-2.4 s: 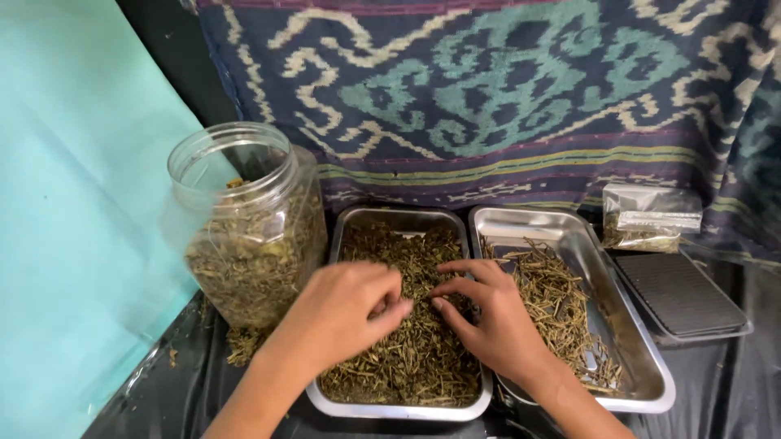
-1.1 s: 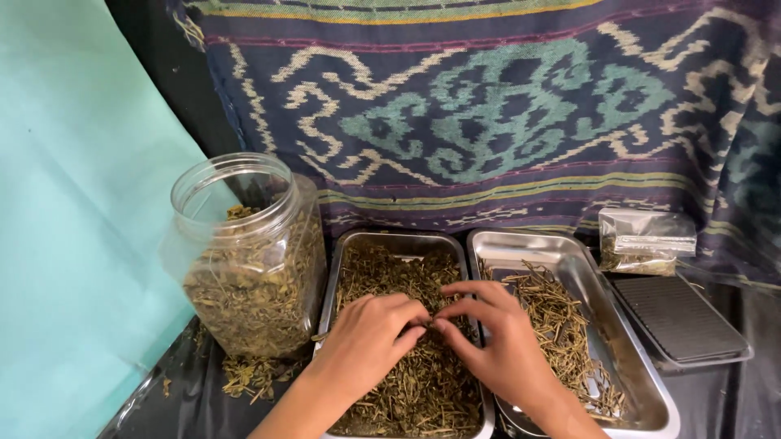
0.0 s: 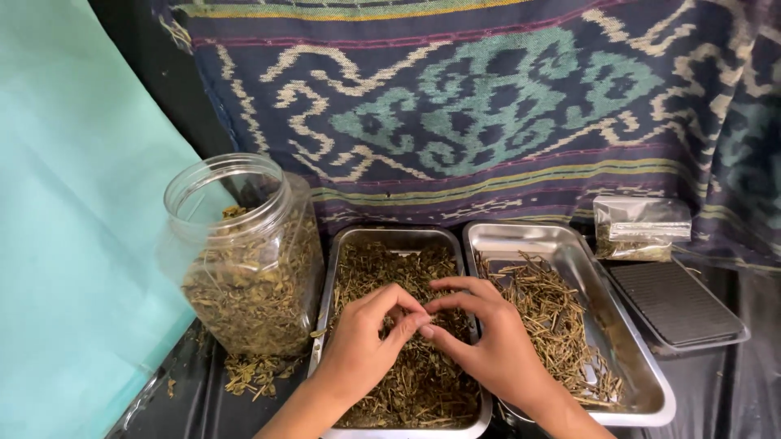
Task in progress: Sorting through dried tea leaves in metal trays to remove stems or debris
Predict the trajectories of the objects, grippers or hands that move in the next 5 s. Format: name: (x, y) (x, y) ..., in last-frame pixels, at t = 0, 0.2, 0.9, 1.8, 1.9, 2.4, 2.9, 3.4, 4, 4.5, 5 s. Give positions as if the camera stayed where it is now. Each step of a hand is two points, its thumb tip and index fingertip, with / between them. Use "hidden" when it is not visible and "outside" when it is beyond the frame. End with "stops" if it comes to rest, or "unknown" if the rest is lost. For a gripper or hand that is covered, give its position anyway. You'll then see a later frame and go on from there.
left hand: (427, 318)/(424, 318) (424, 321)/(421, 315) (392, 300)/(395, 293) (383, 292)/(389, 289) (381, 293)/(388, 288) (380, 288)/(387, 284) (392, 286)/(387, 261) (398, 298)/(403, 279) (412, 318)/(414, 308) (410, 309)/(408, 299) (407, 292)/(406, 291)
right hand: (424, 329)/(423, 315) (435, 326)/(433, 320) (443, 358)/(434, 312) (437, 296)/(412, 266) (434, 291)/(416, 271) (400, 339)/(394, 277) (405, 303)/(382, 274) (440, 305)/(433, 302) (434, 330)/(435, 324) (427, 309)/(426, 295) (434, 297)/(432, 292)

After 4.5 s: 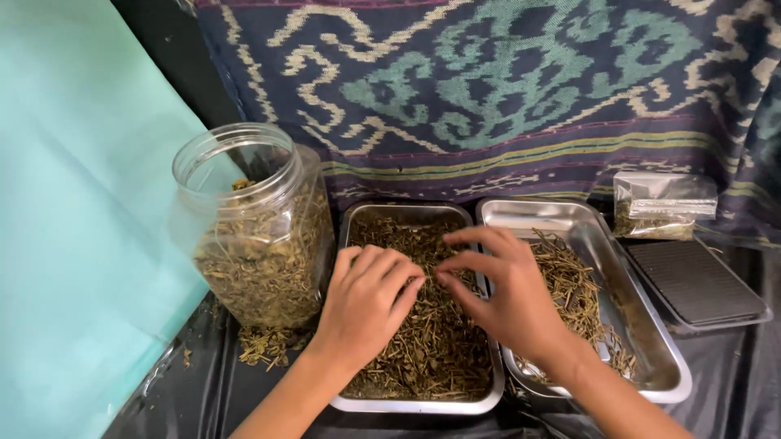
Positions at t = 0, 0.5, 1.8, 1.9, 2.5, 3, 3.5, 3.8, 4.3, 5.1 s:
left hand: (420, 283)/(419, 273) (417, 265)/(417, 265) (403, 258)/(405, 250) (406, 257)/(408, 250) (419, 268)/(419, 260) (418, 271)/(417, 265) (410, 262)/(409, 255) (406, 259)/(407, 253) (440, 288)/(437, 279) (407, 257)/(408, 257)
right hand: (438, 282)/(437, 269) (445, 271)/(443, 266) (518, 244)/(524, 251) (469, 270)/(471, 265) (427, 312)/(427, 293) (467, 273)/(472, 264) (446, 331)/(437, 313) (439, 339)/(428, 330) (447, 288)/(446, 279) (514, 257)/(512, 251)

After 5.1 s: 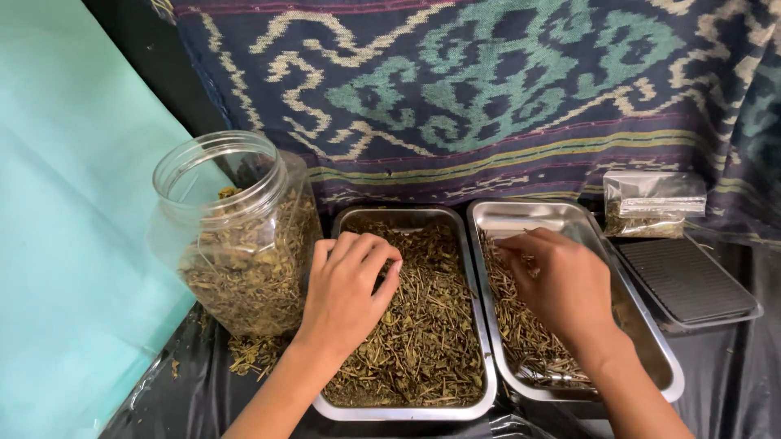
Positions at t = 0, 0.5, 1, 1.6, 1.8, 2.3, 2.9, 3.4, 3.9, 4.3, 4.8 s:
small dried tea leaf: hidden hidden hidden (443, 289) (441, 289) (381, 221) hidden hidden hidden hidden hidden
left hand: (398, 264)/(399, 263) (405, 270)/(405, 267) (409, 274)/(406, 271) (442, 300)/(442, 275) (436, 293)/(440, 284) (372, 225)/(368, 214) (249, 144)/(239, 148) (426, 273)/(424, 269) (440, 292)/(442, 278) (440, 294)/(440, 282) (436, 291)/(433, 281)
right hand: (506, 261)/(504, 254) (454, 293)/(448, 284) (461, 298)/(456, 287) (445, 292)/(442, 287) (443, 293)/(442, 288) (448, 285)/(445, 278) (439, 313)/(440, 297) (447, 307)/(444, 299) (445, 293)/(444, 286) (447, 295)/(444, 270) (448, 292)/(444, 282)

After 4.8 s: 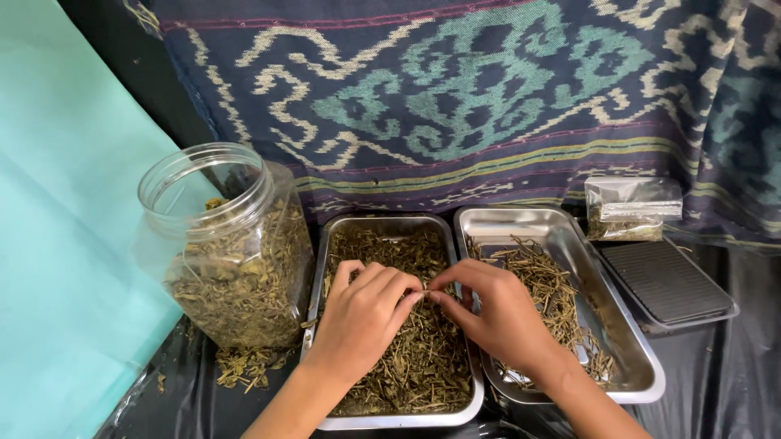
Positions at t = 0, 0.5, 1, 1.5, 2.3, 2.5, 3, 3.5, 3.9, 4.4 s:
small dried tea sprig: (426, 291) (497, 259) hidden hidden hidden hidden hidden hidden hidden hidden
thin tan tea stem: hidden hidden hidden (421, 298) (420, 288) (422, 289) (421, 294) (450, 264) hidden hidden
left hand: (421, 298)/(418, 288) (389, 273)/(387, 273) (391, 273)/(390, 275) (416, 305)/(401, 289) (411, 293)/(411, 282) (412, 296)/(415, 284) (414, 302)/(417, 290) (396, 281)/(397, 269) (382, 267)/(380, 265) (392, 278)/(389, 272)
right hand: (432, 299)/(428, 288) (500, 268)/(504, 268) (459, 284)/(449, 275) (431, 300)/(430, 293) (432, 295)/(432, 290) (432, 295)/(435, 289) (421, 310)/(417, 286) (466, 272)/(461, 262) (497, 272)/(491, 267) (414, 310)/(413, 297)

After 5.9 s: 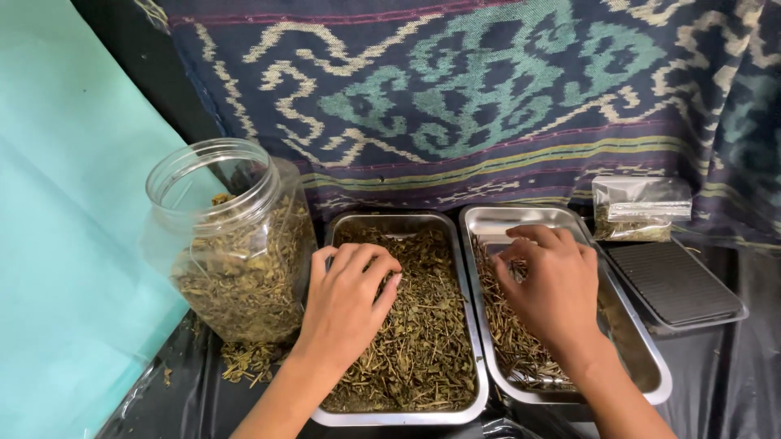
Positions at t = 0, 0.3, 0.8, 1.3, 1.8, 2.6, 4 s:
left hand: (398, 278)/(399, 266) (401, 278)/(402, 274) (396, 275)/(400, 267) (424, 304)/(435, 279) (424, 301)/(428, 292) (202, 167)/(216, 166) (407, 277)/(407, 260)
right hand: (496, 260)/(505, 256) (455, 305)/(448, 289) (444, 293)/(441, 285) (436, 300)/(429, 285) (439, 297)/(436, 297) (395, 349)/(374, 324) (438, 285)/(432, 275)

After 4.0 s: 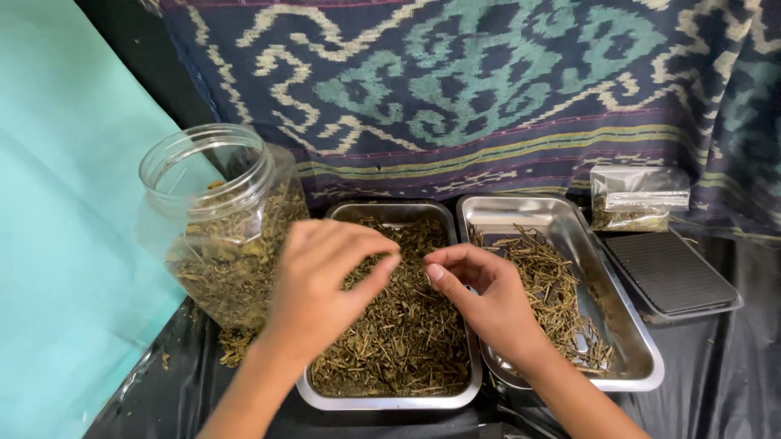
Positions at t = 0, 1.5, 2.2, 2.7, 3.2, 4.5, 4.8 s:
left hand: (398, 264)/(397, 247) (409, 269)/(409, 259) (419, 275)/(420, 271) (406, 278)/(401, 273) (406, 273)/(399, 276) (389, 260)/(390, 258) (392, 263)/(391, 264)
right hand: (430, 273)/(424, 263) (415, 294)/(416, 281) (427, 273)/(420, 272) (423, 288)/(424, 279) (430, 279)/(432, 276) (489, 266)/(488, 258) (450, 314)/(441, 304)

